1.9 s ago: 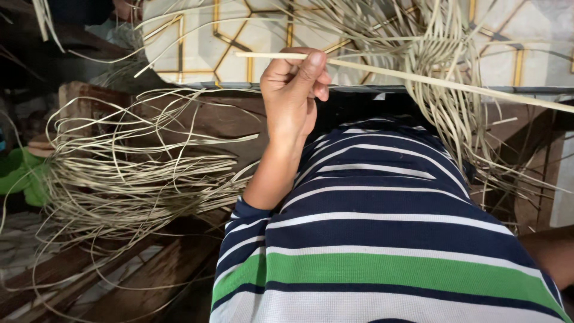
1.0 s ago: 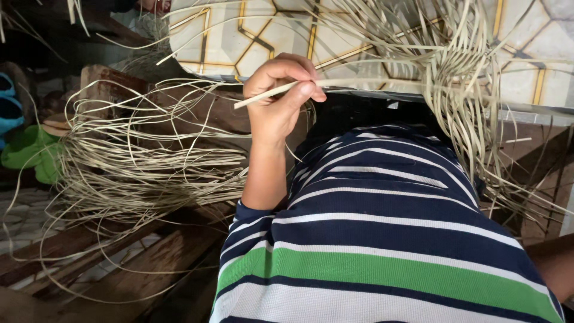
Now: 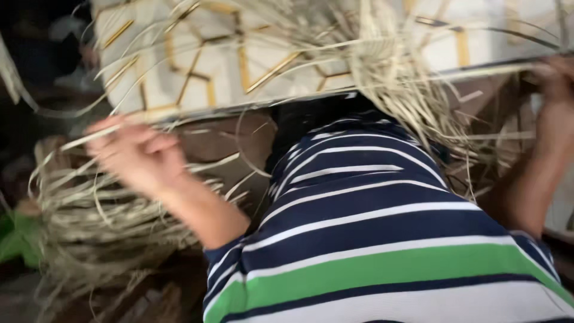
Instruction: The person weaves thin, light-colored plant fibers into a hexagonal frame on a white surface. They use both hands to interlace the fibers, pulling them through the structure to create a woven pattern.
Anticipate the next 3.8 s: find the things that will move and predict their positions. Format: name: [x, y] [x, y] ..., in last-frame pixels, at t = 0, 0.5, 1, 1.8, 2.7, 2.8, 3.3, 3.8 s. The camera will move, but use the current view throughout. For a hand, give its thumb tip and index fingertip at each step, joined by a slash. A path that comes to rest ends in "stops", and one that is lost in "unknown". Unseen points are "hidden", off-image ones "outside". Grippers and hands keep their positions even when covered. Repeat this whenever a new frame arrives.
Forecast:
single pale fiber strip: [323, 94] [240, 71] [255, 52] [285, 54] hidden hidden hidden hidden
partly woven fiber piece with loose ends: [381, 52] [381, 52] [390, 57] [389, 57] [409, 44] [399, 56] [398, 26] [362, 22]
left hand: [114, 127]/[112, 128] [30, 125]/[23, 114] [346, 59]/[367, 26] [394, 33]/[358, 49] [410, 45]/[399, 41] [403, 62]/[372, 84] [402, 13]/[371, 30] [357, 29]/[348, 15]
right hand: [530, 70]/[531, 66] [429, 56]/[424, 60] [408, 46]/[407, 48] [422, 49]/[420, 48] [424, 37]/[426, 44] [418, 51]/[418, 51] [400, 106]/[389, 98] [373, 145]/[366, 145]

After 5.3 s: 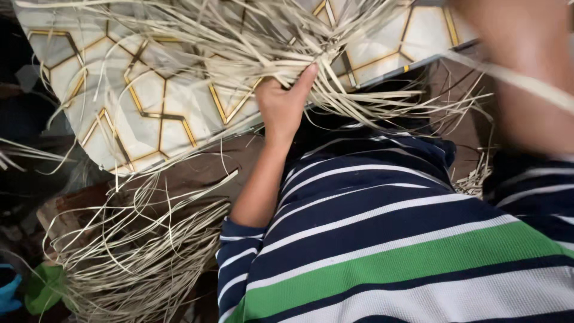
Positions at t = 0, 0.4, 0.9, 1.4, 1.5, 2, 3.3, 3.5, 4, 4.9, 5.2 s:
partly woven fiber piece with loose ends: [314, 56] [327, 61] [333, 63] [335, 66] [334, 68] [333, 64] [334, 64] [331, 64] [340, 61] stops
left hand: [313, 67]/[313, 74] [327, 73]/[305, 104] [331, 78]/[326, 71] [334, 78]/[328, 76] [329, 79]/[315, 94] [332, 83]/[321, 87] [327, 75]/[315, 95] [325, 75]/[316, 93] [335, 74]/[335, 70] [327, 76]/[314, 85] [345, 85]/[325, 89]
right hand: [438, 16]/[436, 16] [338, 55]/[337, 43] [495, 30]/[493, 25] [343, 65]/[347, 61] [346, 63]/[349, 62] [339, 60]/[351, 61] [349, 90]/[355, 87] [346, 91]/[354, 89] [352, 95]/[358, 86] [348, 99]/[359, 107] [350, 63]/[350, 76]

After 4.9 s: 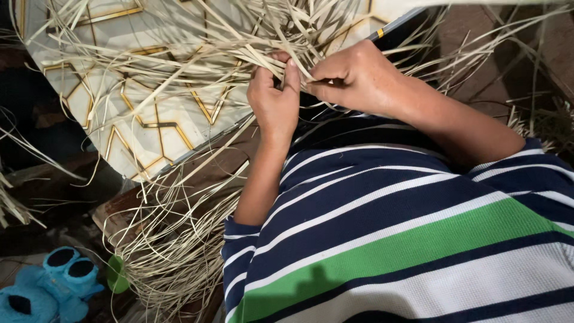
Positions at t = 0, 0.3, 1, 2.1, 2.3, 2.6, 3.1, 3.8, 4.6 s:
left hand: [290, 63]/[280, 74] [309, 70]/[292, 76] [305, 65]/[301, 71] [297, 68]/[295, 64] [299, 67]/[295, 65] [300, 66]/[292, 62] [297, 64]/[296, 59] [294, 59]/[295, 57] [299, 64]/[294, 58]
right hand: [306, 87]/[320, 93] [298, 49]/[302, 62] [296, 52]/[294, 47] [299, 34]/[296, 34] [295, 45]/[299, 46] [313, 44]/[325, 43] [316, 66]/[318, 69] [323, 75]/[314, 76] [308, 56]/[309, 45]

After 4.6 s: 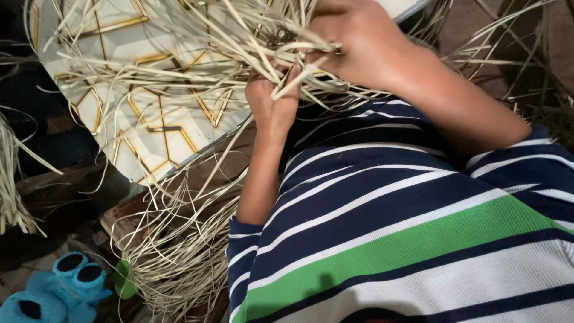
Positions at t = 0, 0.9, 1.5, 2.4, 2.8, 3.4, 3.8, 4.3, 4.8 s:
left hand: [297, 66]/[292, 59] [296, 68]/[292, 60] [297, 66]/[298, 59] [306, 64]/[298, 65] [273, 61]/[280, 52] [297, 72]/[294, 83] [300, 64]/[299, 60] [299, 65]/[293, 62] [296, 69]/[293, 64]
right hand: [305, 57]/[306, 46] [320, 59]/[311, 61] [320, 64]/[320, 53] [327, 71]/[326, 55] [315, 54]/[307, 46] [310, 56]/[305, 44] [311, 85]/[296, 64] [329, 66]/[330, 58] [324, 65]/[326, 42]

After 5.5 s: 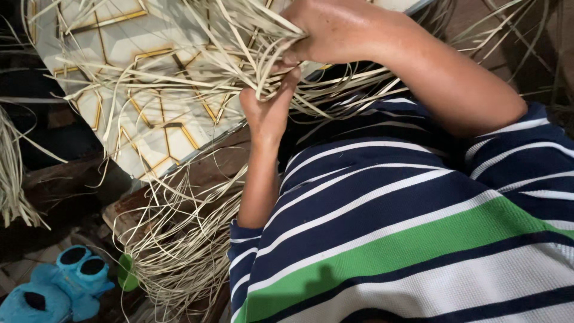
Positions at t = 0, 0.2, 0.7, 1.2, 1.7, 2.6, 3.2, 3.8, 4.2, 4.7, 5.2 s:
partly woven fiber piece with loose ends: [278, 49] [276, 51] [277, 50] [284, 54] [285, 55] [293, 54] [291, 53] [291, 48] [289, 47] [284, 46] [281, 46]
left hand: [296, 71]/[286, 64] [298, 71]/[291, 65] [263, 75]/[280, 53] [309, 76]/[309, 76] [305, 74]/[304, 72] [288, 86]/[287, 74] [297, 78]/[293, 69] [295, 62]/[294, 70] [292, 65]/[292, 55] [284, 60]/[290, 56] [288, 58]/[291, 72]
right hand: [291, 58]/[290, 54] [284, 62]/[287, 53] [295, 61]/[298, 58] [313, 56]/[315, 54] [306, 70]/[310, 61] [316, 59]/[318, 42] [308, 73]/[308, 71] [307, 67]/[299, 52] [319, 52]/[322, 43] [318, 52]/[327, 50] [304, 40]/[314, 33]

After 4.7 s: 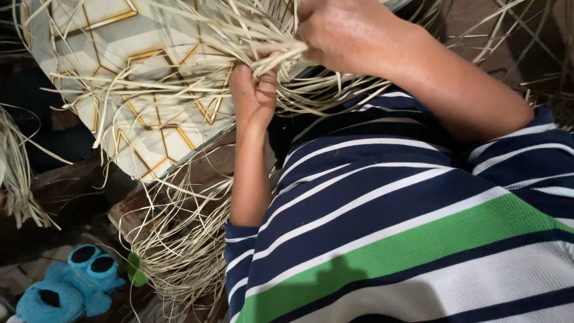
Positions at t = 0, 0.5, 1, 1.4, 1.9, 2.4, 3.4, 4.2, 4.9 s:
partly woven fiber piece with loose ends: [274, 43] [270, 43] [270, 39] [269, 40] [271, 43] [273, 44] [283, 42] [277, 58] [262, 65]
left hand: [275, 57]/[281, 52] [278, 55]/[283, 69] [274, 58]/[279, 57] [272, 58]/[275, 54] [267, 59]/[268, 49] [247, 52]/[256, 47] [260, 54]/[260, 44] [277, 94]/[266, 64] [251, 95]/[253, 92]
right hand: [308, 48]/[318, 45] [294, 36]/[303, 28] [296, 28]/[294, 13] [294, 29]/[292, 17] [306, 34]/[295, 14] [309, 50]/[317, 41] [305, 79]/[317, 42] [301, 89]/[299, 60] [284, 143]/[280, 132]

